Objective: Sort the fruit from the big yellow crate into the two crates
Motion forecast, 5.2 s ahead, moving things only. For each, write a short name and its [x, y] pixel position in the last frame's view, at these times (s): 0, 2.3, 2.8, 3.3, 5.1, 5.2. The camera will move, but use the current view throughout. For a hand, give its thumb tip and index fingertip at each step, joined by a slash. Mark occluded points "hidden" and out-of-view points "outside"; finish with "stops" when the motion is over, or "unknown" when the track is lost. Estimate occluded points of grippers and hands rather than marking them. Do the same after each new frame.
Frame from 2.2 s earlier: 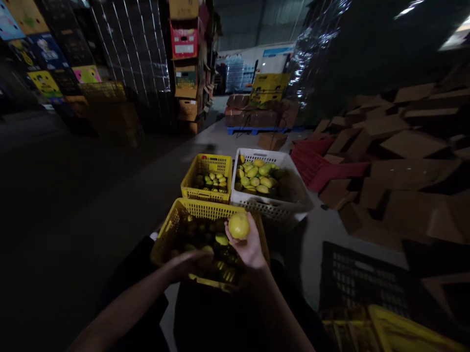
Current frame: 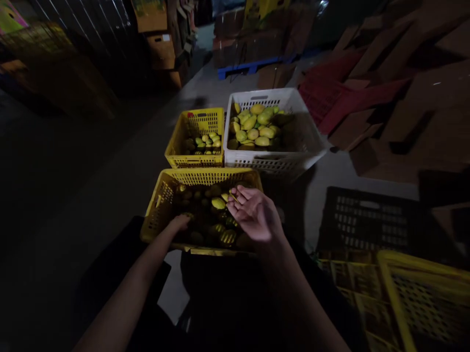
smooth green mango: hidden [137, 183] [168, 185] [175, 192] [185, 192] [189, 190]
oval yellow mango: hidden hidden hidden [197, 192] [201, 182] [205, 180]
left hand: [194, 223]/[194, 220] [127, 173]/[141, 172] [160, 176]/[170, 172] [168, 178]/[174, 173] [171, 182]/[178, 173] [171, 182]/[180, 171]

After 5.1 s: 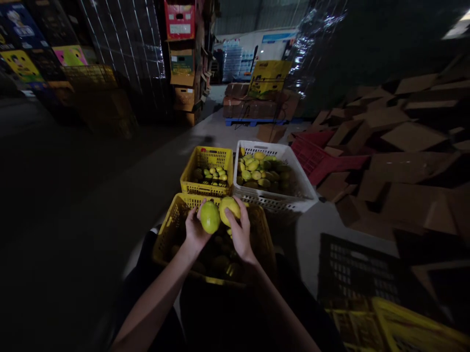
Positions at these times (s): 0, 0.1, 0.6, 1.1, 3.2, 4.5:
smooth green mango: [210, 217] [213, 216] [205, 222] [209, 223] [236, 216] [206, 265]
oval yellow mango: [229, 210] [232, 209] [221, 209] [215, 209] [201, 211] [181, 213]
left hand: [198, 206]/[205, 199] [199, 206]/[206, 198] [199, 209]/[207, 207] [209, 205]/[211, 206] [193, 203]/[202, 198] [176, 207]/[180, 202]
right hand: [228, 209]/[233, 197] [229, 208]/[234, 197] [214, 219]/[214, 206] [205, 231]/[211, 210] [235, 215]/[234, 207] [201, 252]/[203, 244]

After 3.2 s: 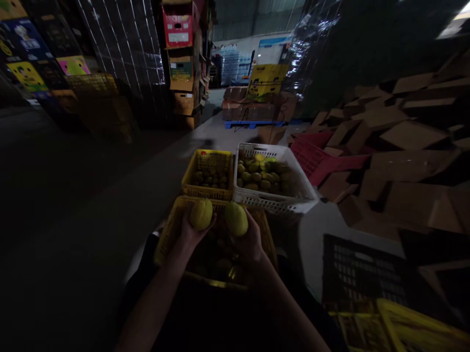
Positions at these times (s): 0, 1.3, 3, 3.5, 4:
smooth green mango: [236, 218] [207, 268] hidden hidden hidden
oval yellow mango: [201, 214] [181, 217] hidden hidden hidden
left hand: [193, 206]/[202, 201] [177, 210]/[181, 205] unknown
right hand: [235, 217]/[234, 209] [202, 254]/[204, 247] [222, 265]/[219, 258] [248, 258]/[242, 248] [242, 249]/[239, 243]

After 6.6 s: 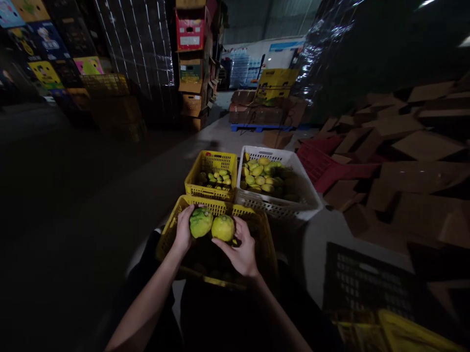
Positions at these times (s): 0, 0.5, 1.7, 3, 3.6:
blotchy green-yellow mango: [201, 222] [200, 221] [207, 222] [217, 234] [235, 219]
yellow-green mango: [223, 228] [223, 226] [226, 229] hidden [210, 211]
left hand: [194, 205]/[201, 206] [195, 206]/[201, 205] [200, 215]/[205, 210] unknown
right hand: [214, 238]/[228, 217] [215, 234]/[227, 215] [225, 220]/[226, 219] [211, 239]/[222, 216] [224, 225]/[241, 208]

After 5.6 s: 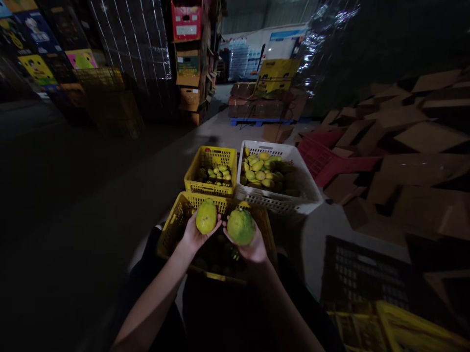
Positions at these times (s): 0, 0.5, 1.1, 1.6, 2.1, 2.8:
blotchy green-yellow mango: [241, 226] [239, 223] [235, 228] [233, 225] [242, 217] [240, 214]
left hand: [201, 208]/[211, 204] [207, 206]/[217, 209] [201, 208]/[212, 206] [204, 208]/[208, 209] [221, 226]/[206, 202] [203, 207]/[207, 196]
right hand: [247, 212]/[238, 213] [242, 215]/[238, 215] [238, 215]/[232, 216] [239, 213]/[235, 215] [229, 221]/[252, 209] [251, 210]/[244, 204]

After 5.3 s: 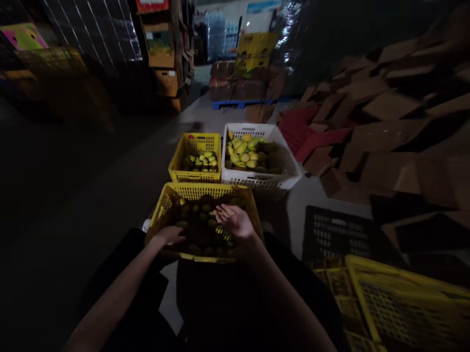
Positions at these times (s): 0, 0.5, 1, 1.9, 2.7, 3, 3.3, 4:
small pale green mango: hidden hidden [204, 210] [164, 207] [166, 203] [179, 200] [187, 204] [198, 204]
plump yellow mango: hidden hidden hidden hidden [218, 210] [217, 206] [232, 207] [221, 208]
left hand: [187, 240]/[186, 238] [200, 223]/[204, 217] [208, 214]/[205, 210] [158, 200]/[167, 194] [163, 198]/[172, 194] [171, 193]/[184, 198] [178, 191]/[192, 205] [206, 214]/[197, 201]
right hand: [226, 208]/[223, 204] [250, 206]/[249, 203] [253, 202]/[254, 201] [230, 217]/[229, 215] [219, 217]/[218, 210] [214, 215]/[218, 196] [240, 200]/[232, 198] [213, 213]/[219, 197]

